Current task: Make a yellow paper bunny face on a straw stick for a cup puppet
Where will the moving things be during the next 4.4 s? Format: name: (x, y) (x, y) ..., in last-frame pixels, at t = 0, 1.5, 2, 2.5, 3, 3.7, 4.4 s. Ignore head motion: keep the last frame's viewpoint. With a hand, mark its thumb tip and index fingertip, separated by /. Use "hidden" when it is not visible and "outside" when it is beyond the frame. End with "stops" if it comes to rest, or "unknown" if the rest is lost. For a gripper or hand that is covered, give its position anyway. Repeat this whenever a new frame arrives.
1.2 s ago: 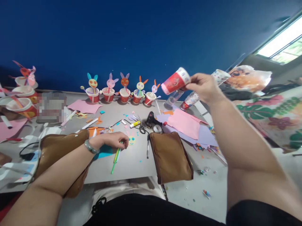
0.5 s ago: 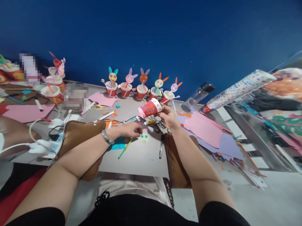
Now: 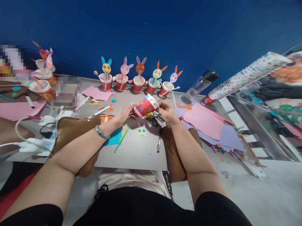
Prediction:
red paper cup: (147, 106) (145, 110) (143, 105) (140, 100) (139, 101) (133, 100) (132, 99)
round pink paper cap: (137, 112) (138, 119) (134, 108) (130, 104) (129, 104) (126, 108) (126, 106)
left hand: (135, 102)/(139, 111) (139, 111)/(146, 118) (139, 106)/(135, 105) (138, 109)/(130, 97) (136, 110)/(130, 98) (127, 100)/(129, 102) (127, 97)/(127, 101)

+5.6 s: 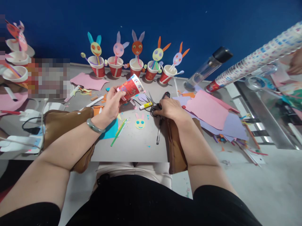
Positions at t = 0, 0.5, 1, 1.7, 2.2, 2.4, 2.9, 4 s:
red paper cup: (130, 88) (133, 89) (132, 90) (138, 93) (145, 90) stops
black-handled scissors: (153, 106) (153, 106) (154, 99) (158, 88) (160, 89) (161, 90) (160, 90) (163, 89)
round pink paper cap: hidden (122, 93) (121, 94) (129, 96) (135, 98) (135, 97) (134, 97) (132, 97)
left hand: (125, 92)/(121, 88) (127, 94)/(122, 88) (126, 93)/(123, 89) (134, 102)/(129, 88) (140, 104)/(133, 90) (139, 103)/(130, 93) (137, 99)/(128, 96) (134, 97)/(131, 98)
right hand: (154, 112)/(160, 107) (156, 110)/(159, 109) (155, 103)/(157, 103) (148, 97)/(154, 95) (147, 99)/(160, 96) (148, 99)/(161, 96) (149, 96)/(161, 96) (152, 96)/(163, 95)

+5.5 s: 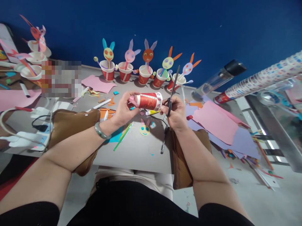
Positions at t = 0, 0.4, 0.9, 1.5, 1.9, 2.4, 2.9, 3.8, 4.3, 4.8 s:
red paper cup: (149, 100) (148, 99) (148, 100) (147, 104) (144, 104) (144, 103) (149, 98) (151, 98) (152, 97) (155, 94)
black-handled scissors: (172, 97) (166, 101) (173, 96) (168, 99) (160, 100) (163, 100) (165, 100) (167, 98) (169, 97) (172, 96)
round pink paper cap: (134, 100) (130, 99) (130, 99) (131, 103) (132, 105) (134, 108) (135, 100) (137, 101) (135, 104) (138, 120)
left hand: (142, 109)/(139, 93) (142, 107)/(132, 84) (144, 110)/(131, 82) (147, 109)/(145, 102) (147, 114)/(143, 101) (146, 114)/(141, 97) (146, 110)/(137, 92) (142, 99)/(140, 96) (144, 100)/(139, 103) (150, 129)/(146, 131)
right hand: (158, 108)/(169, 105) (155, 110)/(166, 107) (162, 101)/(161, 102) (156, 106)/(161, 105) (153, 108)/(157, 108) (153, 109)/(157, 107) (154, 109)/(159, 108) (156, 103)/(163, 107) (158, 103)/(164, 104) (160, 101)/(166, 104)

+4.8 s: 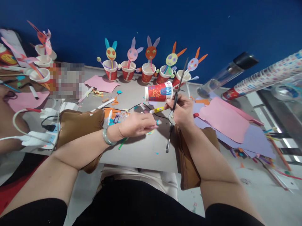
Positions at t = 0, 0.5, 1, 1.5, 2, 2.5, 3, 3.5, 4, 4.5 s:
red paper cup: (159, 92) (160, 92) (150, 100) (149, 98) (152, 102) (150, 105) (148, 105) (148, 104) (151, 101) (151, 103)
black-handled scissors: (177, 94) (180, 91) (166, 100) (165, 101) (172, 97) (170, 97) stops
round pink paper cap: (142, 119) (146, 137) (150, 158) stops
right hand: (164, 99)/(170, 102) (168, 98)/(171, 99) (157, 112)/(162, 110) (153, 113)/(160, 111) (159, 106)/(165, 105) (158, 105)/(163, 104) (159, 106)/(162, 104) (158, 107)/(162, 104) (159, 102)/(164, 105) (159, 103)/(164, 107)

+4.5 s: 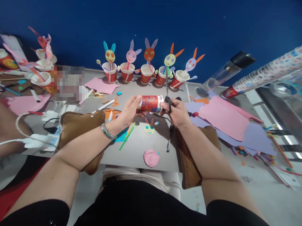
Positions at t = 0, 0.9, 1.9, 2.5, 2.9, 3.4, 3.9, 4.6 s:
red paper cup: (151, 104) (148, 99) (149, 99) (149, 99) (149, 98) (149, 99) (147, 97) (150, 99)
black-handled scissors: (168, 97) (163, 100) (160, 105) (161, 105) (160, 106) (160, 106) (159, 102) (161, 105)
left hand: (143, 94)/(142, 100) (150, 103)/(145, 96) (149, 108)/(151, 99) (149, 109)/(151, 100) (148, 106)/(150, 100) (150, 106)/(150, 100) (151, 106)/(144, 95) (151, 107)/(147, 98)
right hand: (159, 103)/(164, 107) (157, 106)/(159, 110) (155, 108)/(156, 113) (156, 108)/(156, 114) (155, 108)/(156, 115) (155, 108)/(156, 115) (154, 107)/(155, 112) (152, 111)/(158, 112)

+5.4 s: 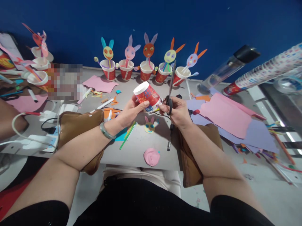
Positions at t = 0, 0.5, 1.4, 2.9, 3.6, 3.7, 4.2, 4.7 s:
red paper cup: (147, 96) (149, 98) (150, 101) (127, 85) stops
black-handled scissors: (170, 95) (175, 93) (171, 95) (145, 112) (146, 114) (146, 113) (148, 109) (146, 112)
left hand: (150, 101)/(148, 94) (149, 99)/(149, 99) (150, 100)/(148, 103) (124, 77)/(137, 85) (125, 76)/(136, 87) (126, 77)/(135, 88) stops
right hand: (158, 106)/(164, 106) (162, 104)/(165, 105) (158, 104)/(165, 105) (145, 121)/(155, 123) (141, 122)/(156, 125) (143, 123)/(156, 126) (149, 118)/(154, 120) (145, 120)/(154, 124)

